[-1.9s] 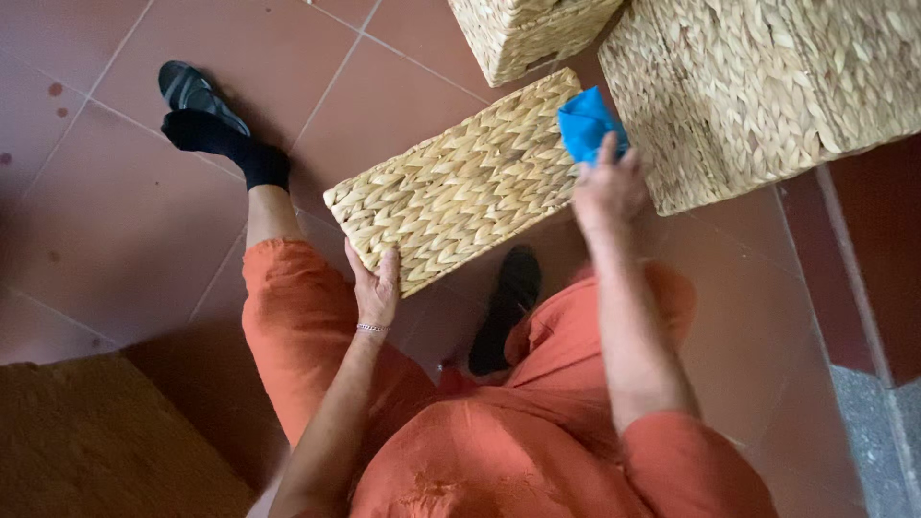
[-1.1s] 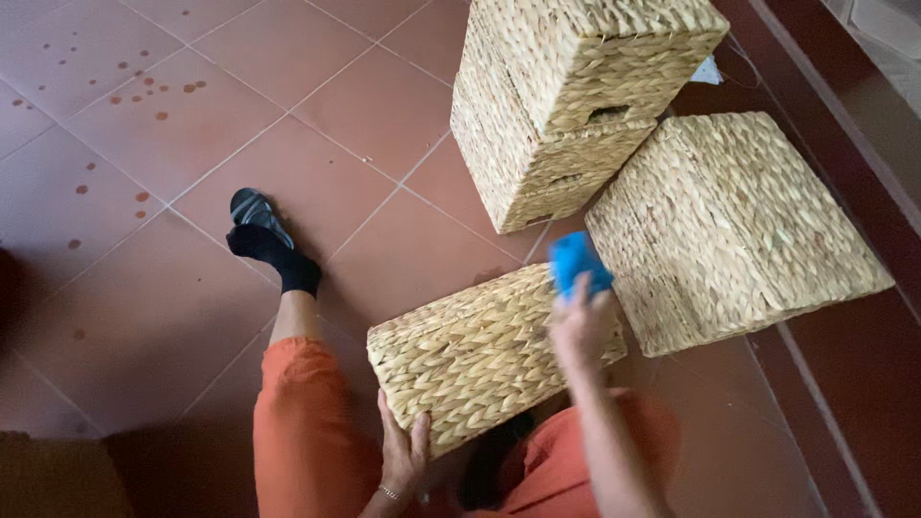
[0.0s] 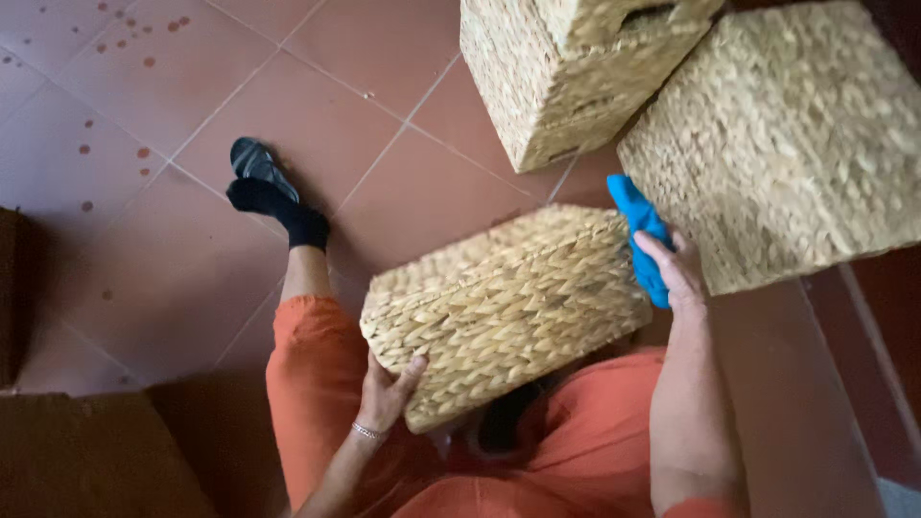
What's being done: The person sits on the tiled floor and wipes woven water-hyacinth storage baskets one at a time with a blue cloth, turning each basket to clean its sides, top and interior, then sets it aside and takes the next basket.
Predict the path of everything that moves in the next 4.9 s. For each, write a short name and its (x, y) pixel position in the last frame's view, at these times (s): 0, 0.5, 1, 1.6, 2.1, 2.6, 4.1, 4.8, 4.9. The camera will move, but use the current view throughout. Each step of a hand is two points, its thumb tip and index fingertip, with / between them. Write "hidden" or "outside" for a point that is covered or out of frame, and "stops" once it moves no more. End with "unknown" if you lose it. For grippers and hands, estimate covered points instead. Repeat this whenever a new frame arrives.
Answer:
blue cloth: (643, 237) (660, 285) (501, 272) (574, 222) (423, 244) (429, 233) (494, 277) (587, 200) (513, 211)
small woven basket with handle slots: (504, 314) (504, 291) (477, 274) (466, 268) (489, 269) (497, 265) (490, 257) (493, 265) (498, 264)
left hand: (422, 359)/(390, 331) (459, 403)/(422, 363) (431, 387)/(389, 343) (430, 371)/(382, 335) (439, 378)/(391, 344) (449, 370)/(398, 337) (428, 346)/(423, 326) (448, 376)/(400, 326) (449, 373)/(403, 325)
right hand: (640, 234)/(651, 241) (650, 275)/(660, 280) (493, 286)/(488, 311) (553, 238)/(580, 223) (427, 254)/(433, 259) (429, 248)/(433, 257) (489, 299)/(496, 307) (567, 220)/(597, 199) (507, 220)/(528, 225)

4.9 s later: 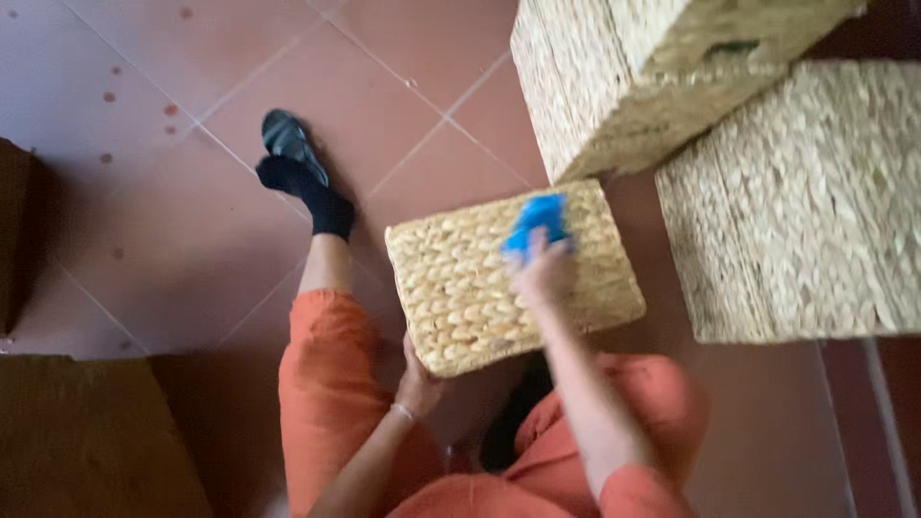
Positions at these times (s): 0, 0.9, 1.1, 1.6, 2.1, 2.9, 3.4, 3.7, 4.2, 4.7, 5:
blue cloth: (537, 226) (461, 247) (398, 328) (622, 276) (494, 305) (540, 273) (427, 311) (479, 263) (514, 238) (600, 213) (631, 243)
left hand: (451, 379)/(412, 326) (446, 361)/(421, 318) (425, 339)/(438, 331) (404, 328)/(435, 318) (444, 373)/(403, 317) (441, 377)/(403, 322) (396, 343)/(421, 333) (423, 367)/(412, 334) (438, 393)/(400, 343) (410, 328)/(366, 304) (416, 285)/(380, 263)
right hand: (530, 235)/(549, 242) (450, 284)/(459, 261) (412, 357)/(400, 329) (583, 306)/(615, 278) (514, 326)/(507, 328) (549, 289)/(558, 299) (439, 345)/(426, 325) (496, 280)/(500, 291) (515, 259)/(515, 271) (601, 245)/(613, 208) (619, 240)/(629, 228)

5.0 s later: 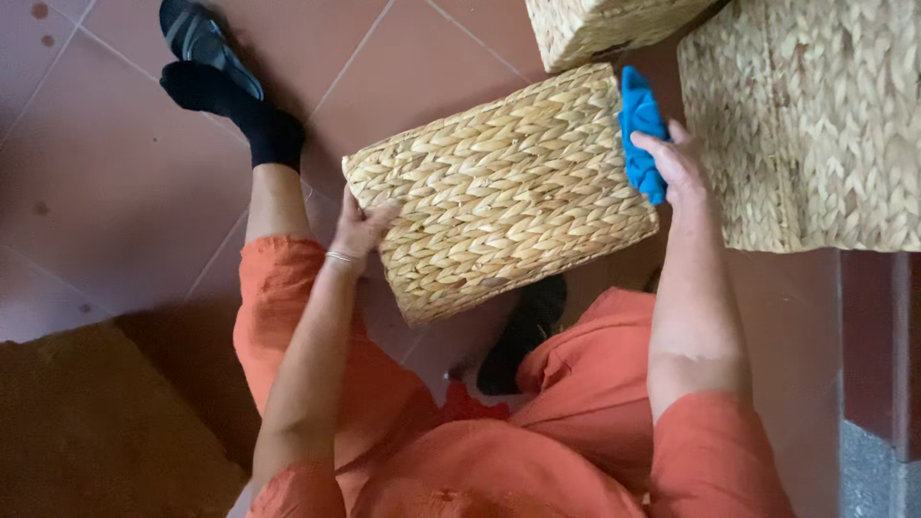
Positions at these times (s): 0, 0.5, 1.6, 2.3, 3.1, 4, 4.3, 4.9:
blue cloth: (643, 134) (664, 166) (546, 87) (464, 92) (535, 113) (667, 106) (380, 235) (629, 43)
small woven basket with handle slots: (501, 191) (480, 154) (495, 161) (503, 146) (492, 155) (480, 158) (489, 143) (489, 160)
left hand: (394, 206)/(351, 183) (397, 275)/(315, 235) (431, 280)/(362, 242) (425, 250)/(371, 214) (421, 274)/(358, 232) (417, 277)/(354, 234) (403, 276)/(353, 239) (422, 276)/(360, 235)
right hand: (630, 132)/(642, 115) (669, 166)/(675, 153) (549, 123)/(549, 108) (489, 116)/(490, 112) (538, 136)/(539, 135) (640, 143)/(669, 109) (404, 274)/(387, 251) (604, 90)/(637, 48)

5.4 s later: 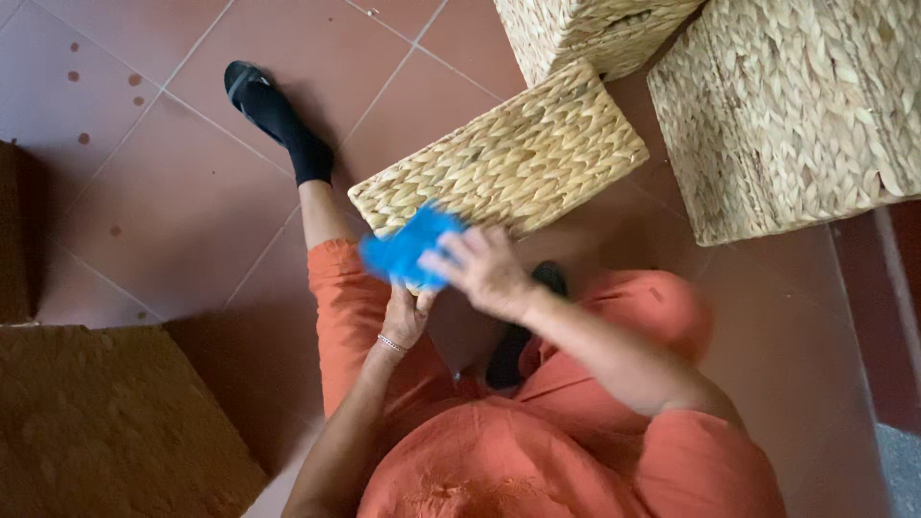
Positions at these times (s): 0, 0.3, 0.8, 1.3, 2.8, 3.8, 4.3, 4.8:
blue cloth: (413, 248) (637, 110) (389, 207) (503, 110) (614, 114) (619, 95) (411, 235) (509, 160)
small woven basket with handle slots: (498, 164) (488, 175) (505, 157) (503, 155) (527, 165) (540, 170) (500, 168) (519, 203)
large woven basket: (115, 423) (115, 423) (115, 423) (115, 423) outside (111, 475) stops
left hand: (434, 290)/(399, 255) (437, 281)/(380, 247) (444, 268)/(400, 239) (454, 260)/(392, 229) (186, 392)/(171, 393) (265, 330)/(251, 318) (366, 196)/(369, 183) (399, 219)/(405, 241)
right hand: (452, 253)/(442, 260) (615, 156)/(631, 117) (434, 227)/(412, 209) (515, 156)/(508, 131) (633, 142)/(631, 120) (629, 139)/(635, 98) (455, 253)/(428, 243) (511, 202)/(511, 186)

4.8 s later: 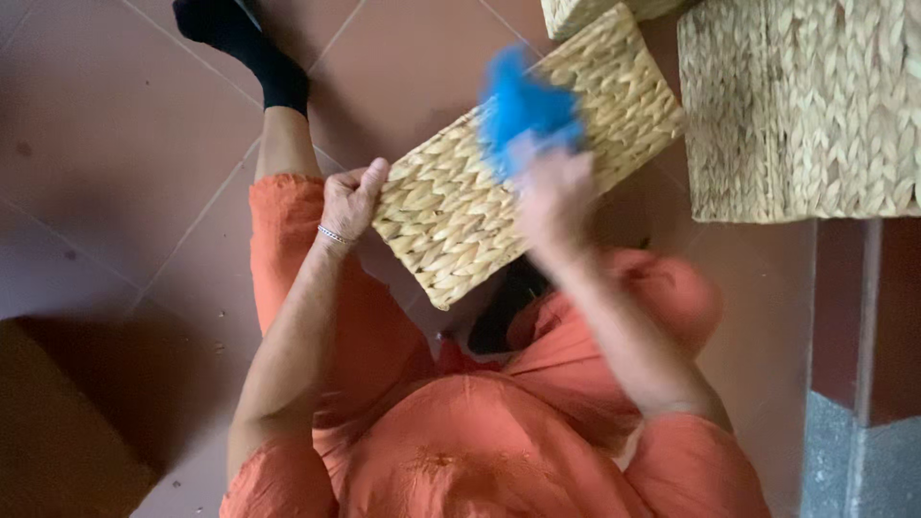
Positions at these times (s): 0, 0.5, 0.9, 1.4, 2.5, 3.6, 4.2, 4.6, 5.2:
blue cloth: (525, 115) (608, 55) (463, 183) (675, 104) (439, 169) (601, 138) (623, 138) (606, 157) (608, 121)
small woven basket with handle slots: (521, 158) (516, 168) (527, 160) (527, 172) (527, 158) (470, 183) (477, 211) (464, 224) (474, 219)
left hand: (383, 165)/(388, 190) (388, 169)/(392, 196) (374, 158)/(376, 191) (388, 166)/(389, 186) (383, 159)/(377, 188) (333, 159)/(326, 198) (534, 122)/(504, 123) (538, 130)/(554, 110) (532, 90)/(562, 94)
right hand: (522, 168)/(523, 147) (604, 94)/(619, 65) (479, 222)/(477, 197) (654, 144)/(674, 107) (464, 207)/(467, 188) (597, 181)/(604, 154) (607, 188)/(638, 160) (580, 207)/(604, 179) (584, 179)/(617, 147)

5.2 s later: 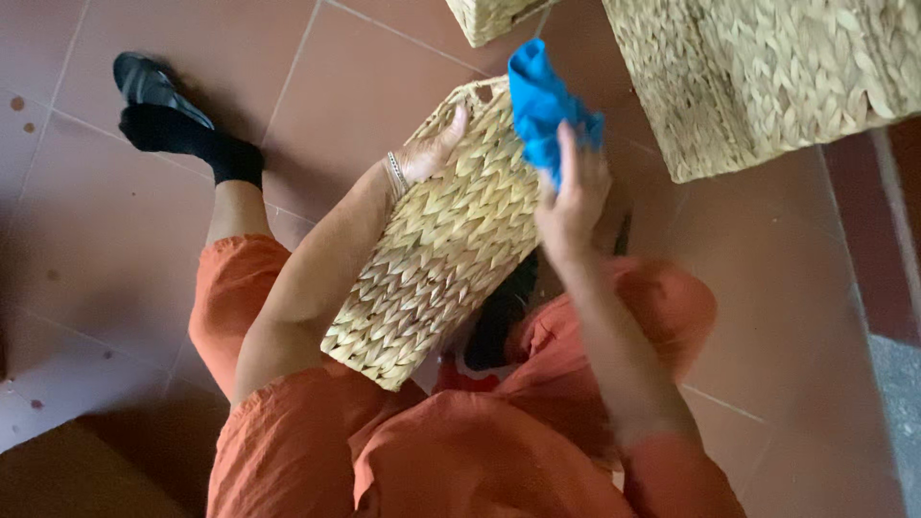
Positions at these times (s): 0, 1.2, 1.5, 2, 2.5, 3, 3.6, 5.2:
blue cloth: (547, 111) (362, 254) (501, 78) (388, 160) (374, 230) (560, 69) (575, 132) (496, 181)
small woven basket with handle slots: (446, 237) (438, 168) (433, 170) (441, 161) (454, 159) (446, 165) (412, 147) (428, 181)
left hand: (464, 104)/(499, 98) (296, 205)/(297, 226) (309, 201)/(306, 228) (285, 211)/(309, 226) (322, 212)/(337, 236) (332, 199)/(348, 223) (432, 278)/(410, 285) (344, 263)/(358, 253)
right hand: (541, 172)/(563, 134) (396, 266)/(377, 262) (496, 137)/(494, 103) (414, 176)/(407, 164) (400, 255)/(390, 230) (558, 125)/(579, 85) (563, 131)/(583, 104) (500, 186)/(525, 186)

